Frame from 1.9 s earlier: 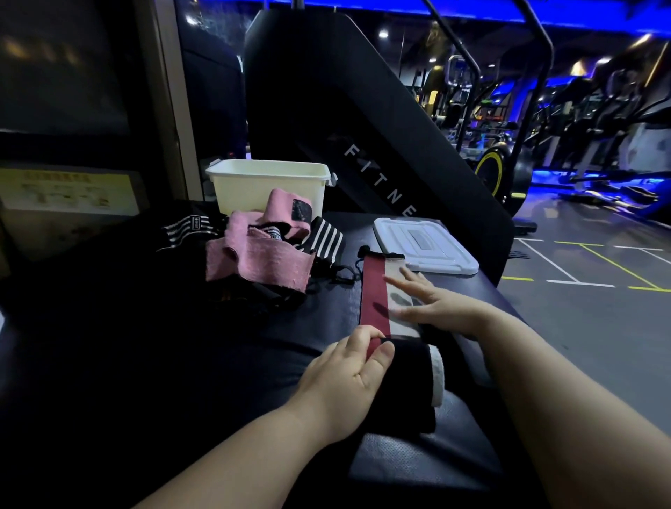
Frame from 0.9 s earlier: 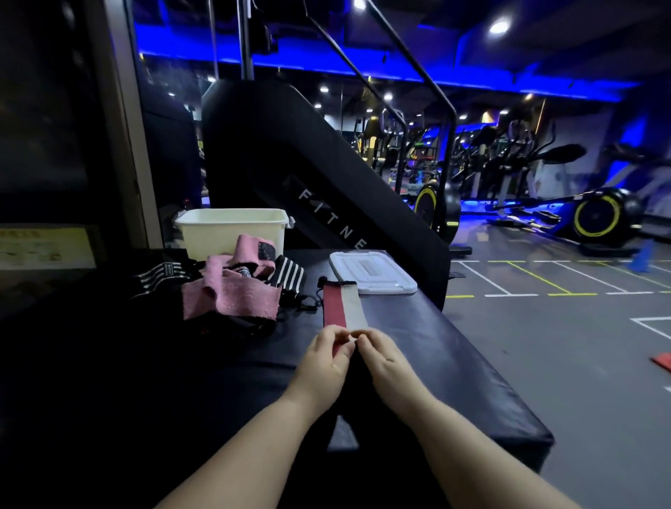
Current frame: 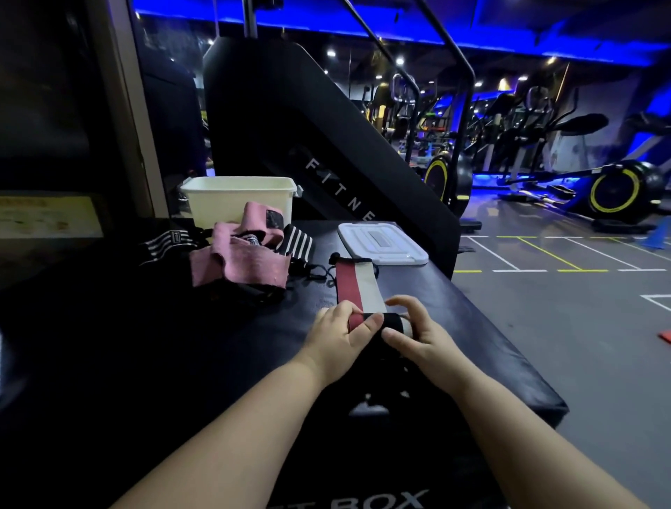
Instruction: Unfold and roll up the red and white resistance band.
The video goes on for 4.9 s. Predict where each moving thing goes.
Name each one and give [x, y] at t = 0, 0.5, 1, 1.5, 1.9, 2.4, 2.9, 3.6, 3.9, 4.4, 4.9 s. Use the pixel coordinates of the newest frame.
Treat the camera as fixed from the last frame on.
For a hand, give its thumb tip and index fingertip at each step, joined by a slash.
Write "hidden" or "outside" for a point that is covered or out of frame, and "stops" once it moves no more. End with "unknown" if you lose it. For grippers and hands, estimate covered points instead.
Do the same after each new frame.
left hand: [379, 314]/[363, 317] [369, 301]/[359, 323] [366, 305]/[361, 313] [355, 301]/[358, 306] [368, 308]/[363, 311] [361, 301]/[353, 321] [361, 304]/[362, 312] [365, 302]/[370, 299] [366, 304]/[368, 295] [373, 322]/[367, 306] [367, 301]/[354, 302]
right hand: [377, 335]/[380, 310] [375, 341]/[379, 317] [383, 327]/[386, 300] [370, 317]/[373, 310] [376, 308]/[379, 314] [374, 314]/[366, 317] [374, 315]/[364, 307] [380, 302]/[375, 303] [378, 304]/[375, 307] [378, 299]/[377, 307] [374, 306]/[373, 310]

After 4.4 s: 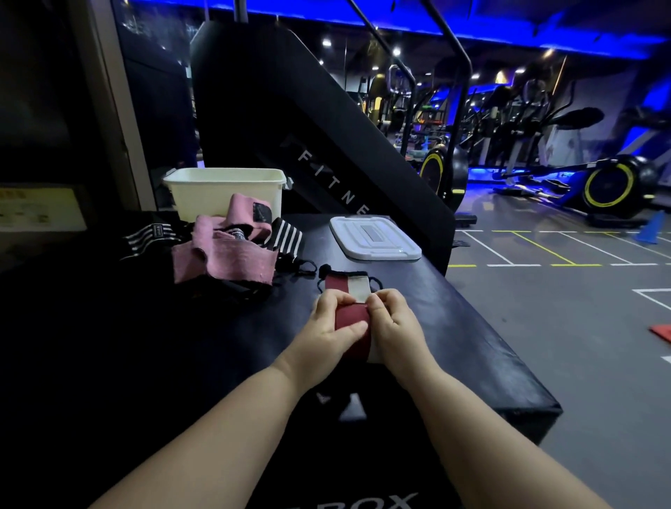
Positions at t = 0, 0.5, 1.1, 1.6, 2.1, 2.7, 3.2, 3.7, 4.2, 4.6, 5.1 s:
red and white resistance band: [356, 321] [356, 321] [355, 323] [359, 325] [357, 329] [356, 325] [358, 327] [363, 318] [364, 312] [354, 302] [353, 314]
left hand: [362, 318]/[356, 302] [355, 296]/[342, 298] [346, 292]/[339, 291] [346, 292]/[344, 296] [341, 289]/[340, 299] [346, 287]/[347, 293] [340, 285]/[346, 290] [359, 322]/[345, 276] [350, 301]/[326, 312] [350, 305]/[324, 272] [368, 337]/[339, 287]
right hand: [368, 294]/[366, 303] [363, 301]/[362, 305] [360, 305]/[359, 303] [355, 309]/[360, 297] [358, 311]/[364, 303] [357, 312]/[364, 297] [352, 311]/[361, 302] [375, 290]/[378, 302] [377, 293]/[386, 300] [364, 312]/[373, 283] [364, 300]/[369, 302]

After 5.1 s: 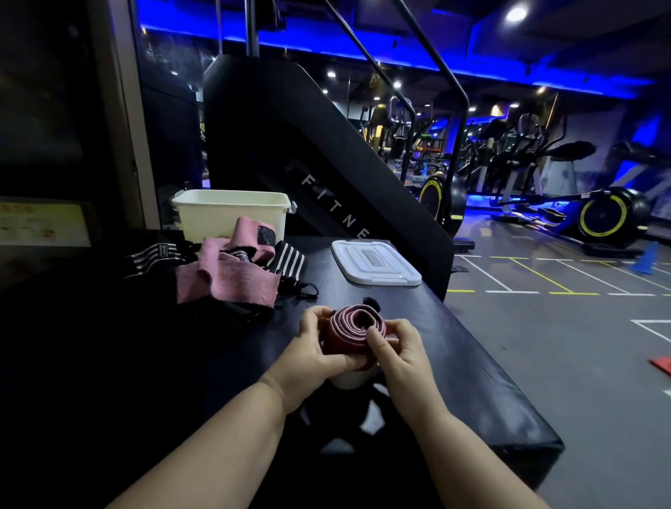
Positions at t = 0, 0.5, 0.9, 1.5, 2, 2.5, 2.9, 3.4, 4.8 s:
red and white resistance band: [353, 343] [360, 362] [360, 365] [359, 360] [350, 356] [355, 359] [343, 347] [346, 342] [352, 352]
left hand: [368, 368]/[339, 315] [370, 398]/[360, 332] [372, 399]/[363, 333] [380, 392]/[357, 313] [366, 383]/[352, 310] [375, 387]/[353, 311] [366, 365]/[337, 318] [363, 351]/[338, 311] [353, 367]/[345, 325]
right hand: [364, 330]/[369, 331] [391, 323]/[375, 320] [386, 326]/[383, 336] [393, 320]/[393, 353] [368, 334]/[380, 353] [381, 328]/[381, 348] [368, 341]/[371, 351] [370, 332]/[369, 349] [382, 326]/[374, 311]

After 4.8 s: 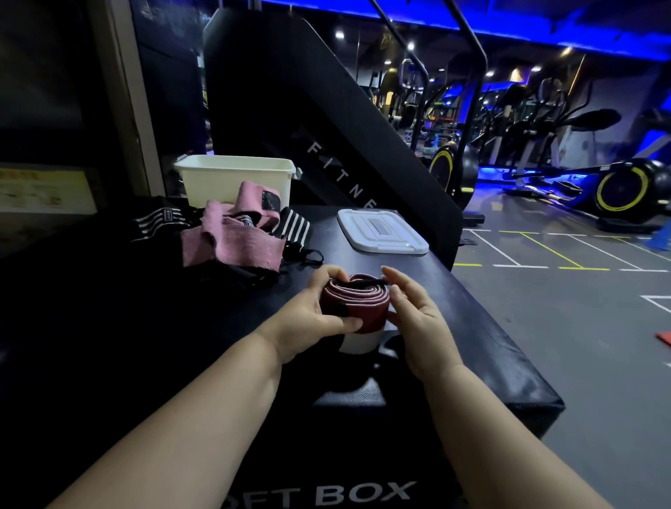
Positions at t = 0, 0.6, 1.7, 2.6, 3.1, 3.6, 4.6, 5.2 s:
left hand: [357, 327]/[350, 286] [370, 331]/[352, 282] [365, 307]/[336, 277] [365, 310]/[339, 278] [363, 314]/[340, 283] [343, 318]/[343, 288] [332, 311]/[325, 293] [323, 298]/[322, 302]
right hand: [387, 288]/[379, 272] [406, 286]/[403, 293] [377, 300]/[369, 302] [376, 299]/[370, 306] [364, 306]/[369, 279] [366, 314]/[361, 285] [362, 316]/[365, 289] [355, 323]/[367, 293]

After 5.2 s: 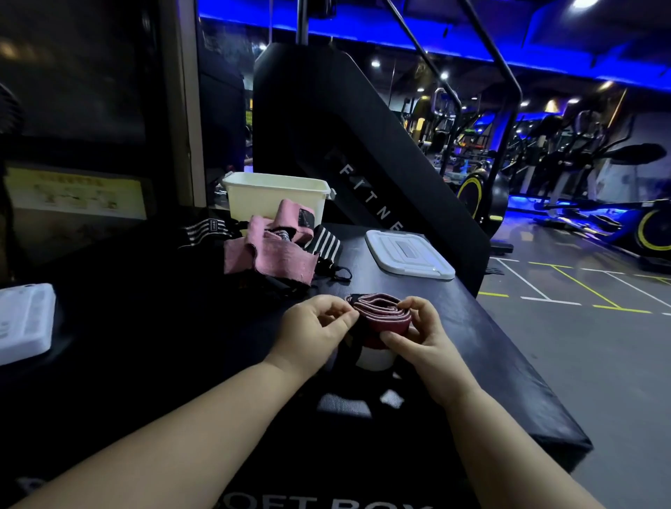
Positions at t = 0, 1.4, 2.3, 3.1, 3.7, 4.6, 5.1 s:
red and white resistance band: [377, 331] [383, 331] [382, 331] [386, 331] [381, 333] [386, 301] [385, 277]
left hand: [354, 313]/[353, 316] [350, 299]/[351, 308] [354, 302]/[358, 300] [367, 283]/[379, 289] [369, 291]/[377, 296] [367, 273]/[353, 279] [370, 257]/[374, 252]
right hand: [383, 339]/[396, 312] [379, 345]/[390, 302] [383, 346]/[388, 304] [408, 282]/[386, 300] [392, 292]/[398, 311] [392, 302]/[401, 293] [373, 300]/[393, 253]

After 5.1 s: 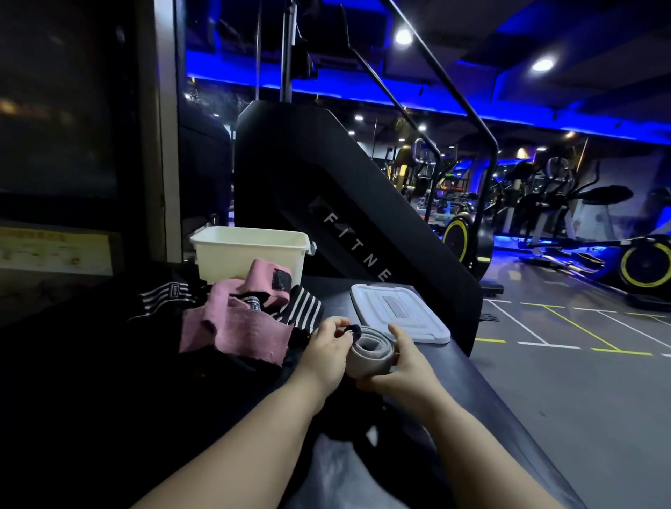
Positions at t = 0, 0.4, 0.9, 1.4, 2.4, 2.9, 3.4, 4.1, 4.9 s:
red and white resistance band: [369, 357] [368, 364] [374, 380] [376, 386] [378, 392] [378, 372] [385, 367] [374, 371] [378, 372]
left hand: [351, 332]/[355, 325] [347, 329]/[349, 323] [348, 347]/[362, 345] [346, 331]/[353, 340] [346, 346]/[343, 351] [349, 343]/[342, 354] [361, 338]/[350, 372] [355, 347]/[354, 363] [373, 344]/[357, 355]
right hand: [356, 389]/[377, 325] [367, 394]/[374, 343] [366, 404]/[358, 360] [375, 411]/[353, 367] [384, 416]/[349, 375] [367, 384]/[362, 364] [371, 377]/[364, 355] [380, 400]/[376, 344] [368, 377]/[364, 349]

